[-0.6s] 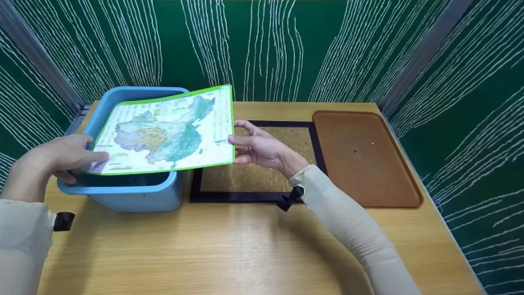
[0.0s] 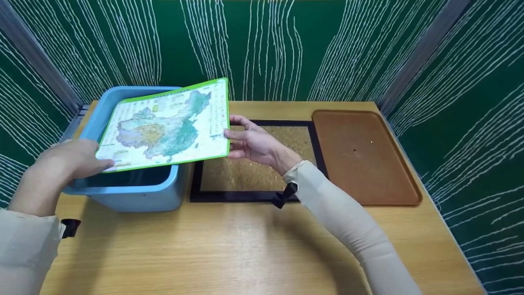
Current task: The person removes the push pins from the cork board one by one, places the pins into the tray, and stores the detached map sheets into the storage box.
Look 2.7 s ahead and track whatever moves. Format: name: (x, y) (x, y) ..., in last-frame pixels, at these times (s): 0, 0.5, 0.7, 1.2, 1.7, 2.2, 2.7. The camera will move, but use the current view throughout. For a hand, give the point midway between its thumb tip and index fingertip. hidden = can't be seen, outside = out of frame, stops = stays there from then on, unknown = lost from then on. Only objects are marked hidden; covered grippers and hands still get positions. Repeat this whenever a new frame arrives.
green-bordered map sheet: (165, 128) (166, 128) (171, 131) (169, 139) (167, 140) (166, 140) (163, 140)
left hand: (116, 160) (150, 169) (158, 183) (159, 189) stops
right hand: (235, 125) (229, 121) (227, 119) (215, 126) (207, 130) (202, 129) (194, 129)

